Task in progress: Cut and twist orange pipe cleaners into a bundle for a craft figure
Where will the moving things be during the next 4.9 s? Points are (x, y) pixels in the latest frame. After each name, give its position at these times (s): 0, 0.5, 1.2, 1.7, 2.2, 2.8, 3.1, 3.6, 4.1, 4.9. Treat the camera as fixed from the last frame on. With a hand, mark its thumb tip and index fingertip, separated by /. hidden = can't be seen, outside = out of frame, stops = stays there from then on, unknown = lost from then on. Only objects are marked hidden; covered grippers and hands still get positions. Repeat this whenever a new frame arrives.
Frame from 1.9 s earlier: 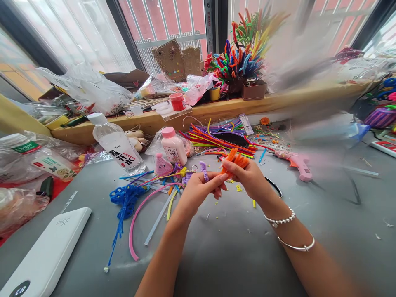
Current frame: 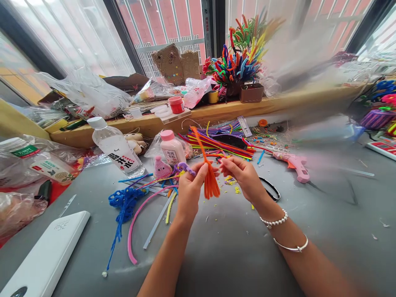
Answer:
orange pipe cleaner bundle: (209, 172) (221, 168) (222, 168) (217, 173) (218, 175) (217, 176) (218, 176) (217, 174) (216, 174) (224, 171)
left hand: (208, 166)/(212, 163) (222, 172)/(224, 172) (217, 174)/(219, 178) (210, 178)/(211, 184) (211, 180)/(213, 186) (212, 180)/(215, 186) (214, 181)/(216, 186) (212, 179)/(213, 187) (212, 178)/(214, 184) (217, 179)/(219, 185)
right hand: (223, 162)/(219, 167) (225, 162)/(223, 167) (242, 149)/(241, 152) (260, 146)/(255, 148) (262, 147)/(261, 147) (257, 147)/(255, 146) (256, 146)/(255, 145) (257, 146)/(257, 146) (259, 146)/(263, 146) (239, 150)/(233, 156)

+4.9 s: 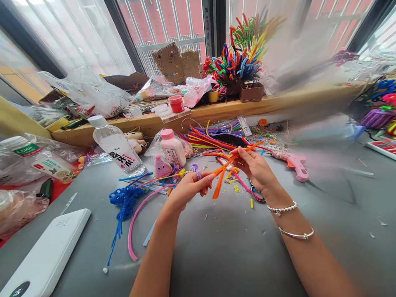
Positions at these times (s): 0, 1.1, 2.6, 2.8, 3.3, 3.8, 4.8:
orange pipe cleaner bundle: (223, 169) (227, 164) (227, 161) (223, 160) (217, 161) (217, 161) (202, 158)
left hand: (216, 177)/(218, 184) (220, 176)/(219, 187) (213, 170)/(211, 166) (208, 169)/(206, 166) (201, 167)/(199, 164) (202, 168)/(200, 165) (190, 165)/(189, 162)
right hand: (238, 149)/(232, 155) (222, 166)/(220, 166) (228, 159)/(228, 158) (234, 154)/(233, 155) (237, 153)/(237, 152) (240, 148)/(240, 151) (260, 190)/(260, 186)

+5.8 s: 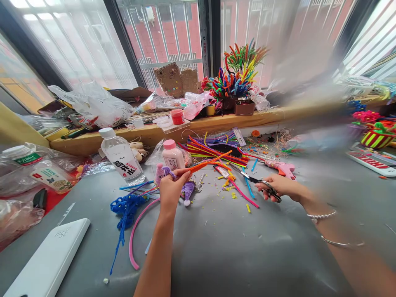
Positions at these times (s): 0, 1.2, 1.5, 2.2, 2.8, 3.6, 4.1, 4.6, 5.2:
orange pipe cleaner bundle: (202, 165) (200, 164) (198, 161) (196, 156) (213, 160) (215, 163) (218, 165) (222, 166) (222, 164)
black-handled scissors: (261, 185) (265, 178) (264, 183) (230, 204) (218, 195) (214, 194) (217, 197) (220, 193) (221, 196)
left hand: (191, 173)/(189, 170) (191, 171)/(189, 169) (189, 170)/(186, 167) (186, 168)/(184, 166) (199, 170)/(197, 169) (201, 172)/(201, 171) (205, 173)/(203, 173) (206, 173)/(204, 175) (210, 172)/(207, 176)
right hand: (253, 186)/(261, 192) (279, 182)/(275, 191) (282, 194)/(270, 197) (250, 224)/(239, 213) (240, 219)/(231, 212) (241, 219)/(227, 211) (237, 224)/(229, 216) (241, 224)/(231, 219) (231, 225)/(234, 221)

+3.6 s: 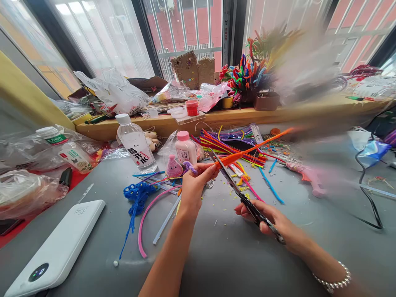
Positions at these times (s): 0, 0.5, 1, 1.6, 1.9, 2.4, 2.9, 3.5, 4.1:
orange pipe cleaner bundle: (231, 158) (235, 161) (240, 162) (240, 160) (241, 161) (241, 161) (241, 162) (242, 163) (245, 163)
black-handled scissors: (245, 200) (246, 202) (247, 204) (246, 205) (246, 204) (245, 202) (247, 206) stops
left hand: (216, 167)/(215, 166) (220, 169)/(218, 168) (221, 169)/(218, 170) (225, 168)/(222, 172) (225, 168)/(223, 170) (225, 168)/(222, 171) stops
right hand: (260, 226)/(241, 212) (254, 230)/(243, 218) (261, 232)/(245, 222) (246, 229)/(248, 225) (253, 234)/(243, 223) (262, 227)/(246, 227) (258, 235)/(249, 227) stops

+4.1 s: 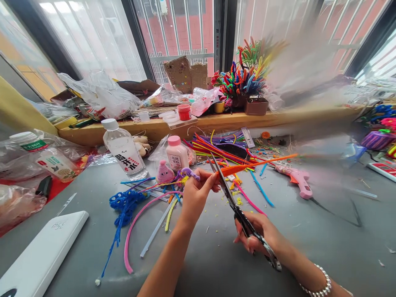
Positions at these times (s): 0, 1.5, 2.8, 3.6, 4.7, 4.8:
right hand: (246, 243)/(241, 235) (248, 249)/(244, 241) (246, 244)/(243, 236) (248, 244)/(242, 236) (265, 247)/(247, 233) (263, 242)/(247, 232)

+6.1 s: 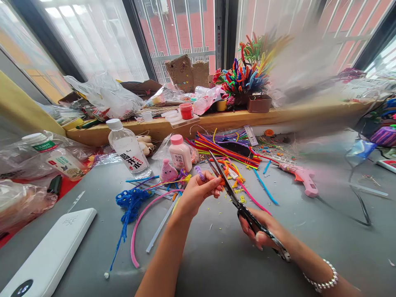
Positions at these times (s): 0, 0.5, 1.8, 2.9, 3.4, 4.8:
orange pipe cleaner bundle: (230, 173) (230, 173) (230, 173) (225, 198) (215, 168) (200, 162)
black-handled scissors: (242, 210) (242, 208) (251, 196) (264, 184) (266, 188) (272, 192)
left hand: (222, 180)/(214, 185) (224, 182)/(216, 187) (210, 177)/(208, 181) (218, 188)/(220, 190) (206, 171)/(208, 170) (199, 169)/(200, 165)
right hand: (257, 238)/(249, 233) (263, 239)/(245, 230) (252, 213)/(243, 213) (270, 197)/(269, 197) (271, 198)/(270, 194) (230, 178)/(229, 178)

